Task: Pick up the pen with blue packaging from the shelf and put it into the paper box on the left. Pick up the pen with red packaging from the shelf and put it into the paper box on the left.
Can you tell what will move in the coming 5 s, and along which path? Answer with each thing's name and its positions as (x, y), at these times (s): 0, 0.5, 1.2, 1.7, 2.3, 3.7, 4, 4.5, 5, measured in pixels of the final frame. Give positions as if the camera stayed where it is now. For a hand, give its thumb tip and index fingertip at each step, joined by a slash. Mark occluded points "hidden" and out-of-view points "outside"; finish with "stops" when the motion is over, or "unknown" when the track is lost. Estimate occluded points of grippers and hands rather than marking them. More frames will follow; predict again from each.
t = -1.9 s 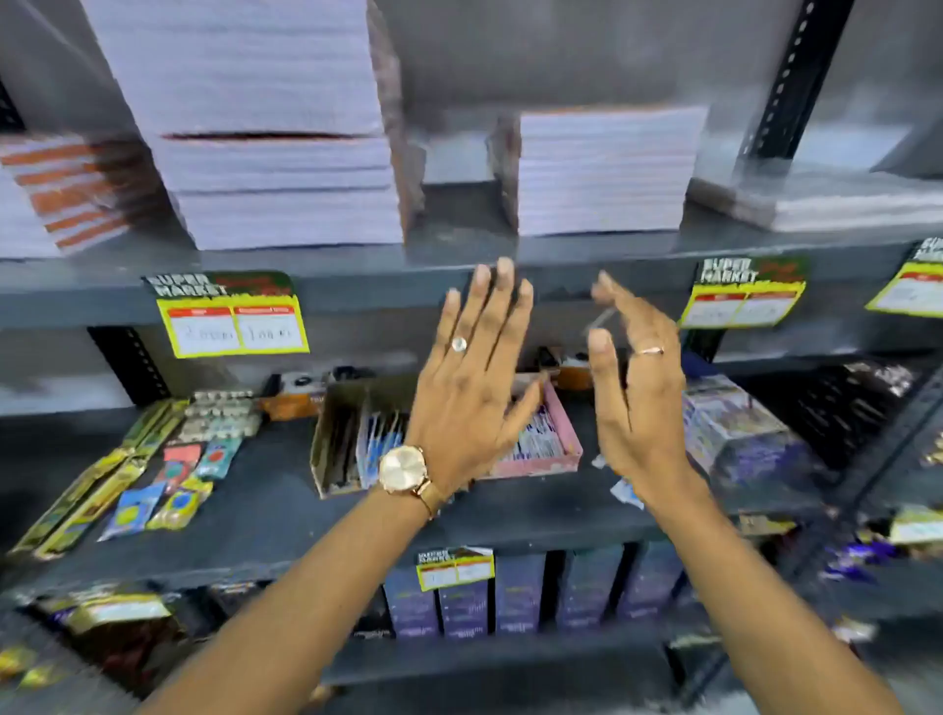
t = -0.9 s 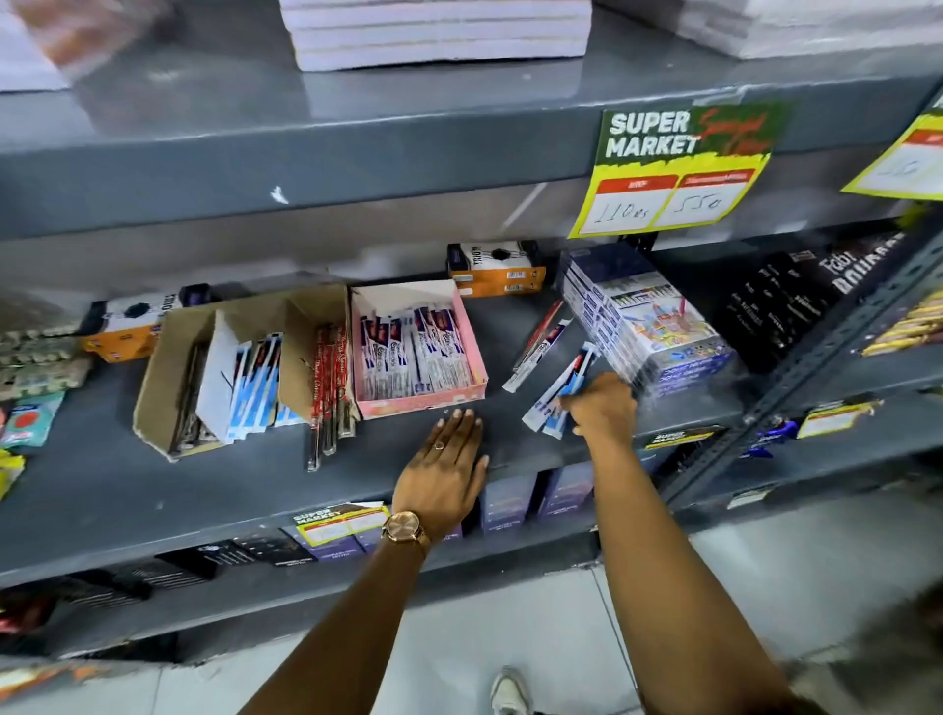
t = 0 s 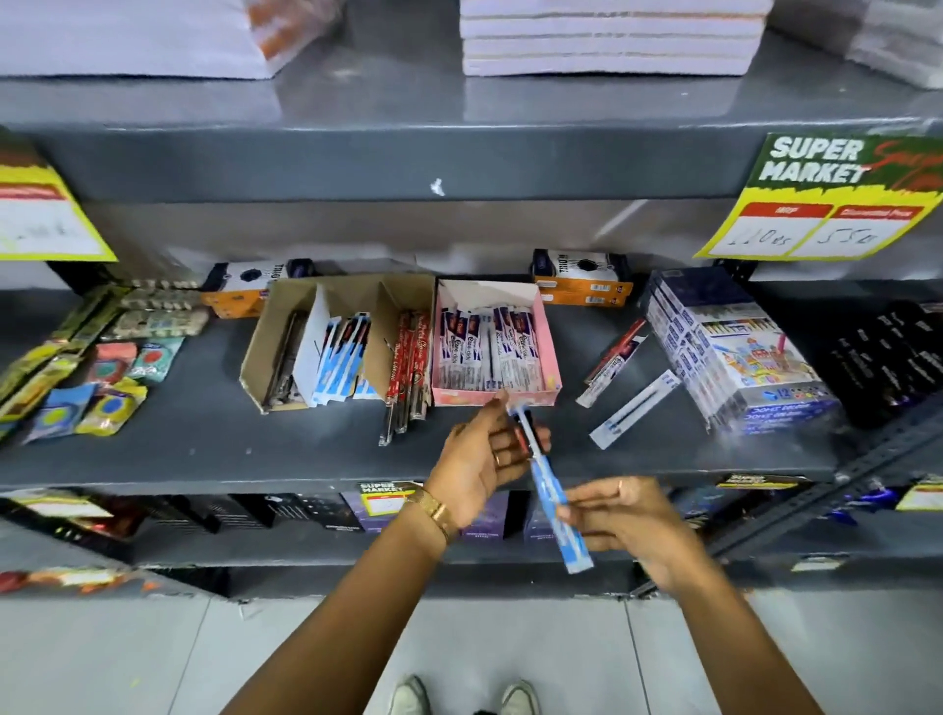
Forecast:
pen in blue packaging: (550, 488) (456, 500) (319, 349) (329, 360) hidden hidden hidden hidden hidden
pen in red packaging: (614, 349) (614, 349) (614, 349) (614, 349) (622, 349) (479, 491) (448, 474) (414, 354) (420, 368)
left hand: (509, 398)/(536, 420) (426, 412)/(452, 421) (309, 458)/(313, 436) (310, 455)/(316, 435) (512, 479)/(511, 437) (418, 394)/(459, 409) (387, 390)/(419, 396) (338, 463)/(343, 436) (341, 451)/(342, 433)
right hand: (558, 520)/(561, 504) (468, 530)/(470, 518) (337, 340)/(338, 326) (347, 339)/(348, 323) (600, 362)/(619, 370) (473, 522)/(483, 511) (434, 504)/(442, 492) (395, 354)/(402, 333) (396, 347)/(412, 336)

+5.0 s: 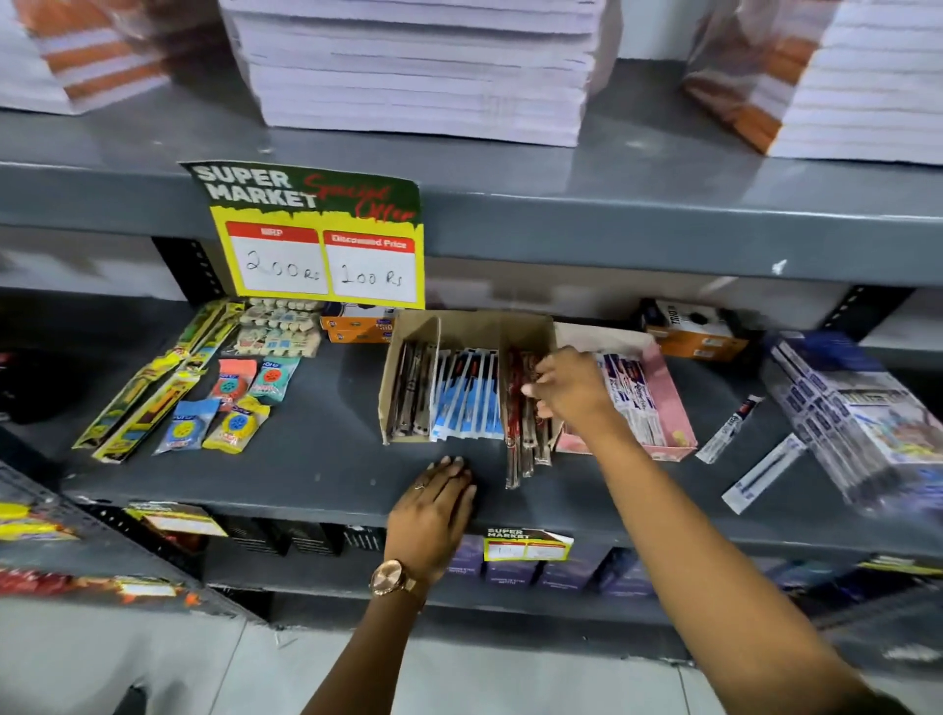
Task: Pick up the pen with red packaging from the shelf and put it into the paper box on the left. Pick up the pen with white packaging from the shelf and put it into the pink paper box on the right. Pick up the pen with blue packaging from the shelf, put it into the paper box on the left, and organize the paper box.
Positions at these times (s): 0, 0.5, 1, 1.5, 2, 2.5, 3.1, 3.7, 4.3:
pen in white packaging: (728, 429) (720, 443) (731, 422) (692, 526) (676, 517) (635, 396) hidden hidden hidden
pen in blue packaging: (763, 472) (763, 472) (763, 472) (763, 472) (763, 472) (763, 472) (782, 481) (772, 460) (658, 562)
left hand: (469, 493)/(466, 473) (642, 540)/(642, 493) (654, 540)/(642, 483) (640, 435)/(662, 451) (611, 427)/(645, 449) (615, 506)/(618, 481) (647, 509)/(641, 473) (657, 487)/(661, 477) (623, 462)/(641, 477)
right hand: (527, 390)/(539, 380) (722, 412)/(756, 414) (739, 431)/(740, 427) (695, 542)/(699, 529) (685, 540)/(683, 524) (621, 399)/(628, 387) (761, 466)/(796, 468) (766, 468)/(755, 461) unknown

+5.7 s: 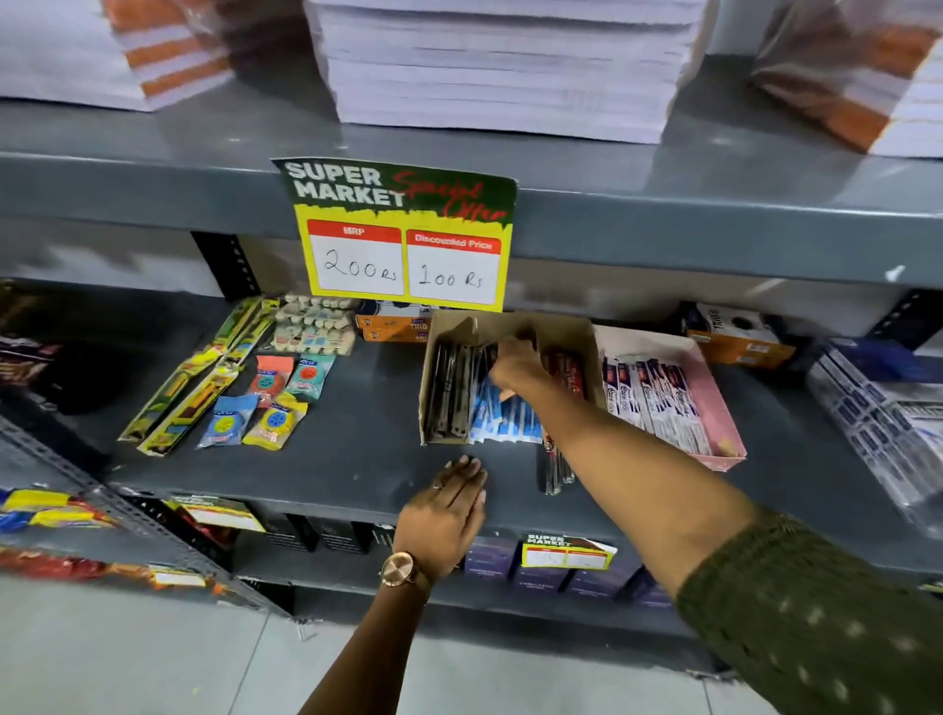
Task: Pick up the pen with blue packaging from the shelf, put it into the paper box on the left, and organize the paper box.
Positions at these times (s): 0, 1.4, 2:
bunch of red packaged pens: (558, 423) (565, 397) (567, 397)
left hand: (482, 496)/(484, 476) (486, 507)/(494, 483) (510, 467)/(506, 462)
right hand: (501, 376)/(502, 359) (556, 465)/(550, 453) (578, 471)/(567, 447)

